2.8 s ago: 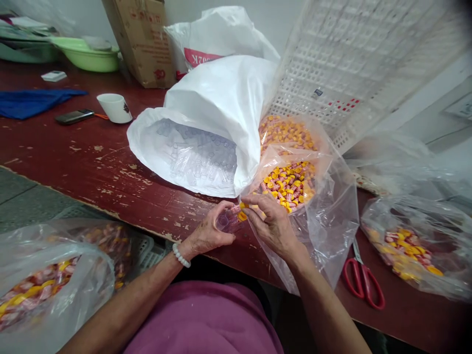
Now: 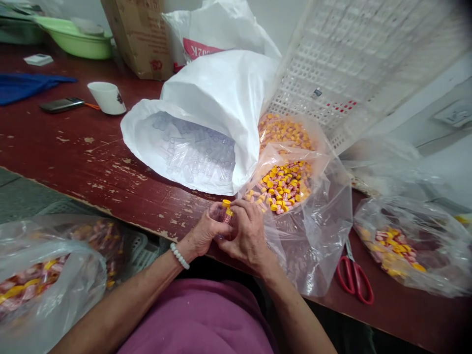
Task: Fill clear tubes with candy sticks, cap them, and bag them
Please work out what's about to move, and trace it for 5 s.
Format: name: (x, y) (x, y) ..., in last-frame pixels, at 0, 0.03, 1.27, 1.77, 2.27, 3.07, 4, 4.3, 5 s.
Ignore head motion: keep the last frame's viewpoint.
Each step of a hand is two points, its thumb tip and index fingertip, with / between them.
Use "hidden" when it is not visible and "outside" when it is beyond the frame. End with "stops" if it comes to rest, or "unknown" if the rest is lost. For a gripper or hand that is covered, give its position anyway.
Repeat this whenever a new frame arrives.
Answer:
bunch of clear tubes: (222, 215) (223, 215) (222, 215) (228, 217) (223, 217) (216, 221) (213, 214) (225, 221) (223, 228)
yellow-capped candy stick: hidden hidden hidden (242, 210) (222, 214) (205, 217) (203, 215) (219, 227) (221, 234)
yellow-capped candy stick: hidden hidden hidden hidden hidden hidden (271, 205) (263, 210) (230, 232)
left hand: (234, 232)/(232, 212) (234, 232)/(232, 212) (232, 234)/(229, 209) (235, 231)/(235, 209) (232, 234)/(232, 214) (225, 240)/(229, 209) (222, 231)/(220, 208) (224, 237)/(231, 211) (230, 243)/(233, 217)
right hand: (222, 233)/(227, 210) (221, 233)/(226, 211) (282, 195)/(288, 184) (239, 211)/(246, 201) (213, 239)/(221, 211) (222, 235)/(229, 208) (270, 206)/(272, 205) unknown

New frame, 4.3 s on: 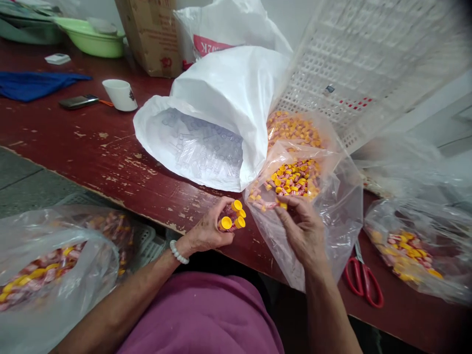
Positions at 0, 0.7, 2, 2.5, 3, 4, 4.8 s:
bunch of clear tubes: (232, 217) (230, 223) (9, 281) hidden hidden hidden hidden
yellow-capped candy stick: (269, 208) (237, 228) hidden hidden hidden hidden hidden
left hand: (230, 233)/(237, 207) (236, 239)/(240, 213) (31, 288)/(33, 269) unknown

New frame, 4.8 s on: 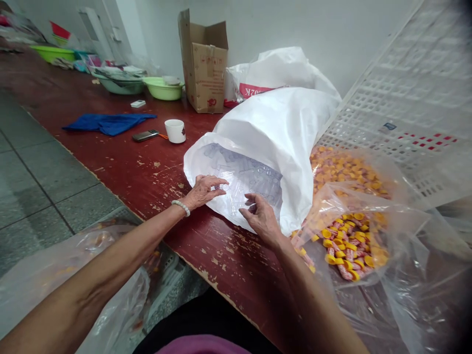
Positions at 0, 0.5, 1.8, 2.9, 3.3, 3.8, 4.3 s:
bunch of clear tubes: hidden (221, 207) (233, 229) (202, 232) (219, 229) (231, 237) (243, 248)
left hand: (226, 192)/(228, 185) (225, 190)/(229, 189) (238, 218)/(242, 213) (214, 240)/(218, 220) (233, 242)/(226, 222) (250, 250)/(242, 231) (260, 266)/(252, 242)
right hand: (243, 209)/(244, 197) (234, 201)/(235, 191) (237, 220)/(244, 202) (234, 209)/(235, 205) (235, 240)/(235, 231) (320, 256)/(310, 247) (307, 256)/(310, 256)

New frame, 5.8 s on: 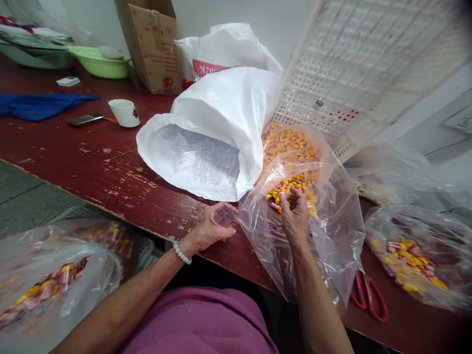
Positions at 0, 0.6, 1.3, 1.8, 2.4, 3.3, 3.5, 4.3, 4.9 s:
bunch of clear tubes: (225, 216) (231, 223) (233, 223) (241, 229) (238, 226) (245, 237) (247, 234) (240, 229) (251, 243)
yellow-capped candy stick: (280, 205) (242, 220) (242, 219) (250, 227) (247, 223) hidden hidden hidden hidden
yellow-capped candy stick: hidden hidden hidden (259, 229) (240, 228) (249, 241) (250, 239) hidden hidden
yellow-capped candy stick: hidden hidden hidden hidden hidden (257, 224) (252, 225) (241, 219) hidden
left hand: (238, 231)/(236, 214) (237, 237)/(241, 223) (244, 240)/(241, 224) (243, 244)/(247, 233) (241, 243)/(244, 227) (246, 252)/(252, 240) (246, 251)/(251, 240) (245, 250)/(247, 235) (242, 255)/(250, 250)
right hand: (278, 197)/(281, 190) (265, 213)/(256, 207) (287, 219)/(285, 217) (253, 232)/(251, 223) (276, 233)/(263, 219) (262, 228)/(261, 220) (264, 228)/(258, 222) (274, 211)/(271, 206) (255, 203)/(255, 186)

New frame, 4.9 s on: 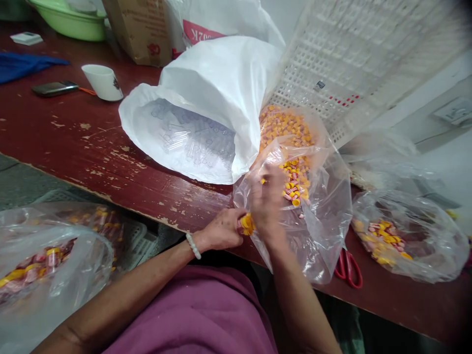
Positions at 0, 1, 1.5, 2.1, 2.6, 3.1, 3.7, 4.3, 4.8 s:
bunch of clear tubes: (245, 224) (171, 230) hidden hidden hidden hidden hidden hidden hidden
left hand: (236, 236)/(244, 230) (182, 245)/(184, 231) unknown
right hand: (251, 183)/(252, 166) (169, 259)/(172, 212) (183, 246)/(174, 228) (217, 171)/(205, 163) (214, 153)/(218, 152) (216, 165)/(218, 157) (212, 165)/(207, 162) (201, 153)/(203, 146) (200, 165)/(206, 154)

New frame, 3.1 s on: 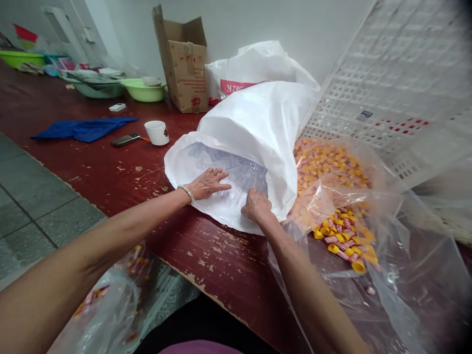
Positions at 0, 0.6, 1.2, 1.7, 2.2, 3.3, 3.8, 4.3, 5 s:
bunch of clear tubes: hidden hidden (228, 211) (233, 212) (233, 220) (251, 257) (264, 274) (263, 261) (262, 264)
yellow-capped candy stick: hidden hidden hidden hidden hidden (309, 247) (284, 272) (275, 254) (273, 259)
left hand: (215, 186)/(230, 187) (224, 197)/(231, 195) (230, 211)/(234, 202) (235, 219)/(235, 201) (239, 234)/(247, 211) (260, 273)/(266, 252) (266, 294)/(280, 277) (265, 278)/(273, 260) (268, 285)/(274, 267)
right hand: (248, 206)/(250, 197) (244, 206)/(238, 202) (234, 199)/(236, 190) (233, 212)/(239, 197) (239, 207)/(242, 195) (320, 250)/(314, 245) (296, 280)/(288, 272) (314, 266)/(307, 245) (321, 257)/(321, 241)

